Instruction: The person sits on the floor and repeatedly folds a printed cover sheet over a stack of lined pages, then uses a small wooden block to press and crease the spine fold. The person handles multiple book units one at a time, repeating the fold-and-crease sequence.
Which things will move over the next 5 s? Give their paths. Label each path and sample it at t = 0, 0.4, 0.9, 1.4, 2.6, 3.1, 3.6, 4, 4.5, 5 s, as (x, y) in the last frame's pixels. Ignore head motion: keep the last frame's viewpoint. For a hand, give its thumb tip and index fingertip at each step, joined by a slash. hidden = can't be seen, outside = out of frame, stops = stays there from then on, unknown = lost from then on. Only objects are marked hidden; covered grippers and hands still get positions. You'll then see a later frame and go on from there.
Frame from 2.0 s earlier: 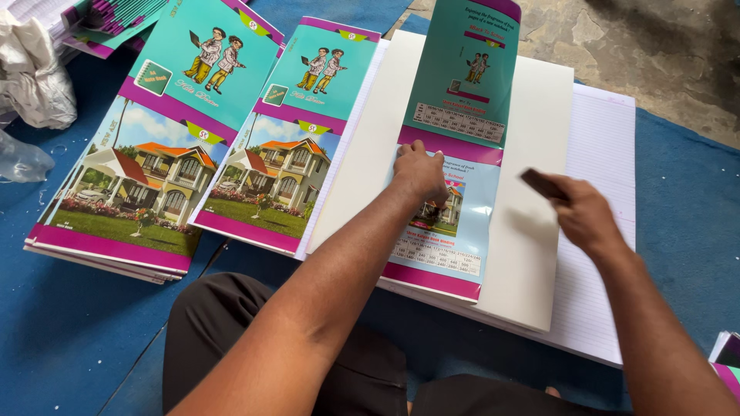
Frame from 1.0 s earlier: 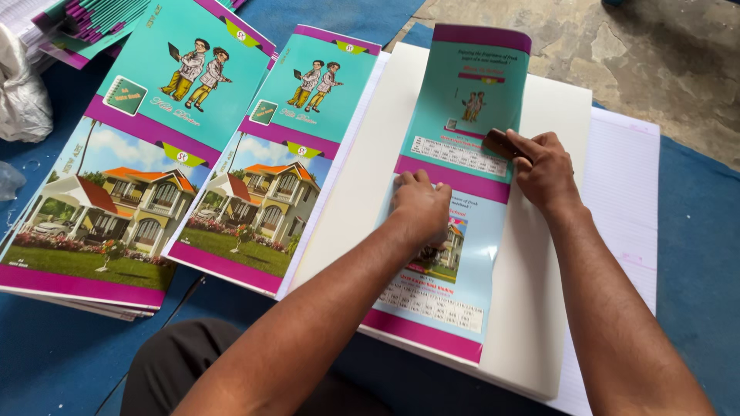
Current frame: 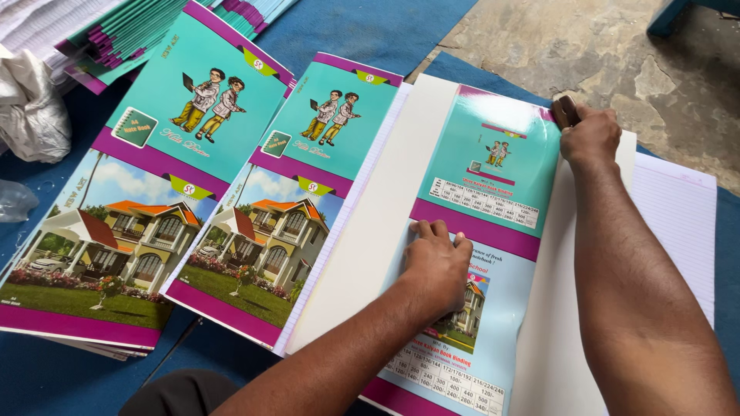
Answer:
small dark wooden block: (567, 114) (558, 130) (542, 186) (536, 253) outside (505, 411) (533, 371) (528, 366) (509, 415) outside
printed teal and magenta cover sheet: (476, 231) (478, 232) (476, 230) (479, 229) (479, 231) (480, 228) (474, 215) (474, 219) stops
left hand: (453, 302)/(457, 232) (457, 310)/(459, 233) (462, 311)/(460, 227) (468, 308)/(454, 224) (467, 301)/(445, 222) (469, 298)/(446, 220) (477, 287)/(460, 219) (462, 340)/(454, 217) (463, 341)/(453, 219) (462, 343)/(457, 223)
right hand: (568, 131)/(572, 105) (564, 149)/(566, 116) (547, 200)/(547, 170) (547, 263)/(537, 230) outside/(493, 380) (520, 415)/(497, 374) (540, 382)/(536, 337) (535, 376)/(530, 335) outside/(505, 384) outside/(510, 394)

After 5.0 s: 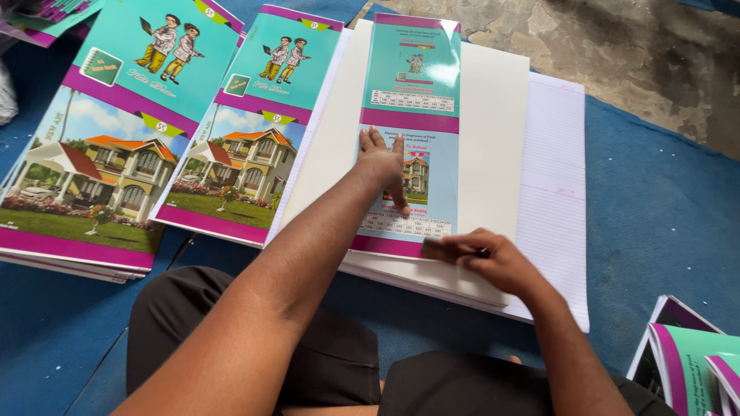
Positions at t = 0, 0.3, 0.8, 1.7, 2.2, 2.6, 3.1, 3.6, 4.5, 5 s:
small dark wooden block: (446, 251) (528, 232) (549, 231) (561, 259) stops
printed teal and magenta cover sheet: (409, 124) (411, 128) (411, 131) (401, 125) (337, 127) (291, 97) (254, 103) (255, 112) (249, 115) (249, 115)
printed cover sheet with white inner side: (481, 164) (481, 164) (481, 164) (481, 164) (481, 164) (481, 164) (481, 164) (481, 164) (405, 158) (422, 164)
left hand: (408, 215)/(397, 133) (403, 217)/(396, 137) (409, 211)/(413, 163) (422, 177)/(419, 169) (333, 96)/(336, 83) (231, 96)/(230, 72) (183, 128)/(187, 114) (185, 145)/(181, 128) (314, 169)/(297, 158) (320, 153)/(309, 144)
right hand: (460, 264)/(443, 239) (524, 230)/(525, 204) (551, 239)/(554, 222) (504, 227)/(508, 207) (501, 228)/(506, 208) (502, 232)/(507, 210) (503, 229)/(507, 210) (488, 219)/(515, 209) (503, 205)/(513, 193) (523, 208)/(533, 194)

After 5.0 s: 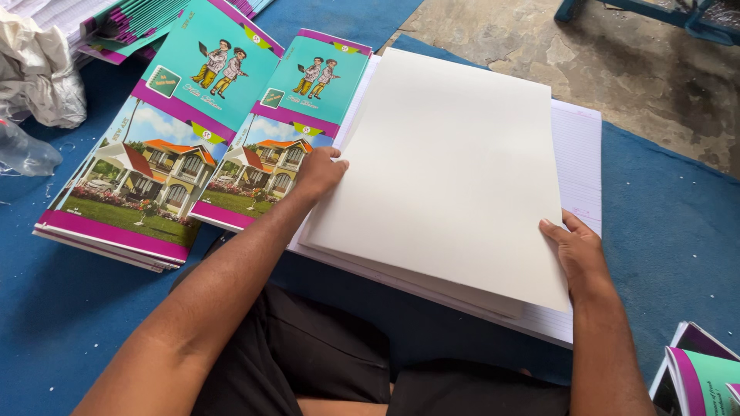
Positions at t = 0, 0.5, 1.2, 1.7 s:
printed cover sheet with white inner side: (446, 173) (456, 182) (454, 177) (460, 132)
left hand: (346, 163)/(336, 154) (362, 180)/(356, 164) (368, 185)/(381, 165) (404, 150)/(393, 165)
right hand: (541, 223)/(551, 211) (569, 206)/(562, 192) (491, 187)/(493, 153) (403, 188)/(415, 160)

